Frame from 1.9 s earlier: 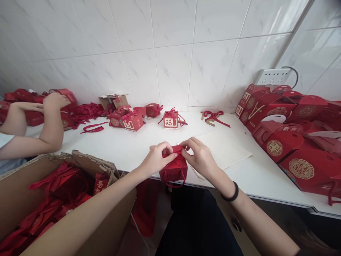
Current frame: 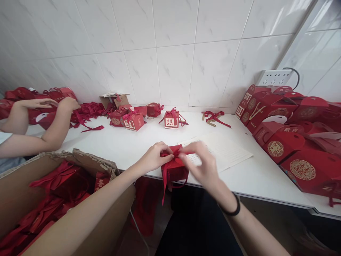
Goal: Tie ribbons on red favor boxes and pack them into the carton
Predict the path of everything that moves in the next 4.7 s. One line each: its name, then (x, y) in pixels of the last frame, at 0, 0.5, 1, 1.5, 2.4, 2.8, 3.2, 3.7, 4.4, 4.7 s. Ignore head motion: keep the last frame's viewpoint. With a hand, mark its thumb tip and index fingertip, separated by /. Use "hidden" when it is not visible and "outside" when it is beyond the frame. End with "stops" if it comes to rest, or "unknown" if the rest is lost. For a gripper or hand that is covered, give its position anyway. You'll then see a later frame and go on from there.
left hand: (174, 156)/(173, 157) (174, 157)/(172, 158) (173, 157)/(172, 159) (172, 158)/(171, 159) (175, 156)/(174, 157) (174, 156)/(174, 156) (175, 161)/(176, 160) (179, 162)/(176, 160) (174, 159)/(174, 157) (164, 151)/(162, 157)
right hand: (180, 154)/(179, 154) (180, 150)/(179, 152) (179, 157)/(177, 154) (180, 152)/(178, 150) (176, 157)/(180, 156) (178, 158)/(179, 153) (181, 153)/(182, 154) (185, 152)/(189, 160) (191, 157)/(198, 167) (177, 148)/(182, 156)

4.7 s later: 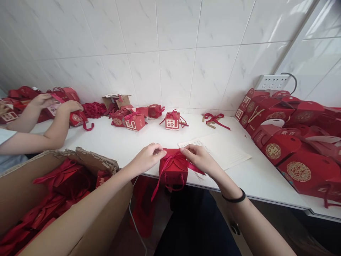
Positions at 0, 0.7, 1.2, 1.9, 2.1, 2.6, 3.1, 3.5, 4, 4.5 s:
left hand: (165, 151)/(163, 157) (168, 160)/(168, 158) (165, 156)/(165, 154) (167, 152)/(160, 159) (165, 152)/(160, 159) (170, 155)/(168, 153) (165, 155)/(162, 157) (165, 153)/(163, 155) (163, 157)/(157, 163) (170, 154)/(160, 161)
right hand: (178, 148)/(182, 156) (180, 151)/(188, 159) (181, 151)/(188, 158) (182, 154)/(190, 162) (184, 153)/(190, 162) (186, 153)/(192, 163) (184, 154)/(189, 163) (180, 159)/(186, 167) (184, 157)/(190, 166) (185, 155)/(191, 164)

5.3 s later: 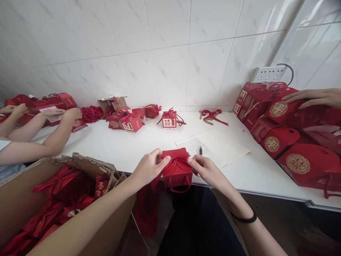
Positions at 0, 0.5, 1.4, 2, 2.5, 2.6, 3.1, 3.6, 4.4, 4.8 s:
small red favor box: (176, 169) (178, 169) (178, 168) (179, 170) (179, 169) (179, 169) (181, 170) (182, 171) (175, 161) (175, 167)
red satin ribbon: (175, 159) (176, 158) (176, 159) (178, 159) (178, 160) (177, 160) (177, 158) (179, 161) (174, 148) (174, 126)
left hand: (168, 156)/(160, 163) (172, 162)/(162, 166) (167, 155)/(161, 165) (171, 162)/(166, 170) (169, 156)/(162, 165) (169, 152)/(163, 162) (169, 154)/(163, 160) (169, 154)/(164, 161) (141, 132)/(136, 142) (162, 105)/(171, 105)
right hand: (186, 158)/(195, 170) (187, 161)/(195, 170) (187, 152)/(194, 163) (187, 159)/(196, 171) (191, 158)/(195, 163) (190, 155)/(194, 159) (187, 154)/(194, 162) (190, 162)/(197, 166) (223, 125)/(224, 139) (193, 89)/(175, 102)

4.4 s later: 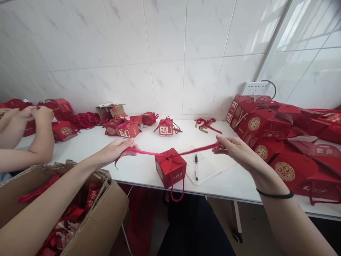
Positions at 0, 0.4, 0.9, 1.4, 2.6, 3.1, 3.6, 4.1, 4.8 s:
small red favor box: (171, 168) (171, 174) (170, 174) (172, 178) (172, 174) (176, 179) (177, 180) (176, 181) (171, 177)
red satin ribbon: (169, 155) (170, 134) (166, 130) (170, 133) (172, 163) (176, 167) (178, 167) (179, 169) (173, 167)
left hand: (138, 139)/(133, 150) (159, 115)/(167, 115) (167, 121)/(170, 111) (159, 93)/(162, 101) (168, 159)/(167, 162) (171, 164)/(169, 166) (175, 167)/(171, 166) (173, 167)/(171, 168) (168, 165)/(167, 165)
right hand: (215, 134)/(217, 147) (187, 102)/(171, 113) (197, 97)/(171, 109) (206, 96)/(188, 117) (174, 160)/(174, 162) (175, 160)/(178, 165) (174, 160)/(177, 162) (174, 164)/(179, 165) (169, 162)/(172, 161)

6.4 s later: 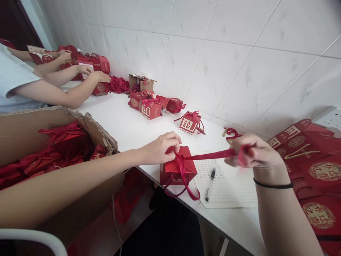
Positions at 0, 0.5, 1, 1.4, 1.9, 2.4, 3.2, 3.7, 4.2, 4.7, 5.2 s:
small red favor box: (178, 167) (178, 167) (186, 172) (189, 169) (189, 169) (189, 169) (187, 167) (187, 168) stops
red satin ribbon: (189, 158) (195, 148) (208, 152) (212, 153) (217, 153) (213, 165) (199, 153) (199, 154) (198, 154) (204, 158) (202, 156)
left hand: (173, 154)/(175, 155) (173, 133)/(171, 131) (167, 130)/(164, 131) (164, 125)/(160, 129) (177, 140)/(171, 142) (177, 137)/(175, 140) (178, 139)/(174, 142) (178, 143)/(173, 143) (178, 150)/(172, 152) (177, 155)/(169, 157) (173, 137)/(161, 148)
right hand: (246, 151)/(246, 165) (280, 129)/(271, 128) (336, 114)/(323, 111) outside/(331, 112) unknown

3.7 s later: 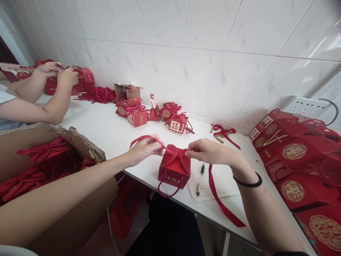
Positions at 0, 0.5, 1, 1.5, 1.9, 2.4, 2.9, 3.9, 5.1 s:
small red favor box: (175, 168) (175, 168) (177, 169) (176, 169) (171, 168) (154, 167) (155, 169) (153, 170) (152, 173)
red satin ribbon: (184, 154) (183, 153) (189, 156) (186, 155) (188, 155) (181, 158) (178, 141) (174, 118) (177, 110)
left hand: (163, 146)/(159, 146) (164, 152)/(159, 155) (164, 157)/(157, 160) (158, 141)/(148, 153) (149, 134)/(141, 146) (141, 124)/(134, 136) (149, 125)/(143, 139) (159, 102)/(164, 94) (178, 114)/(181, 124)
right hand: (186, 154)/(197, 159) (186, 154)/(189, 158) (192, 155)/(205, 159) (186, 158)/(199, 160) (204, 159)/(211, 162) (231, 174)/(235, 171) (217, 119)/(215, 131) (186, 102)/(182, 113) (189, 106)/(187, 113)

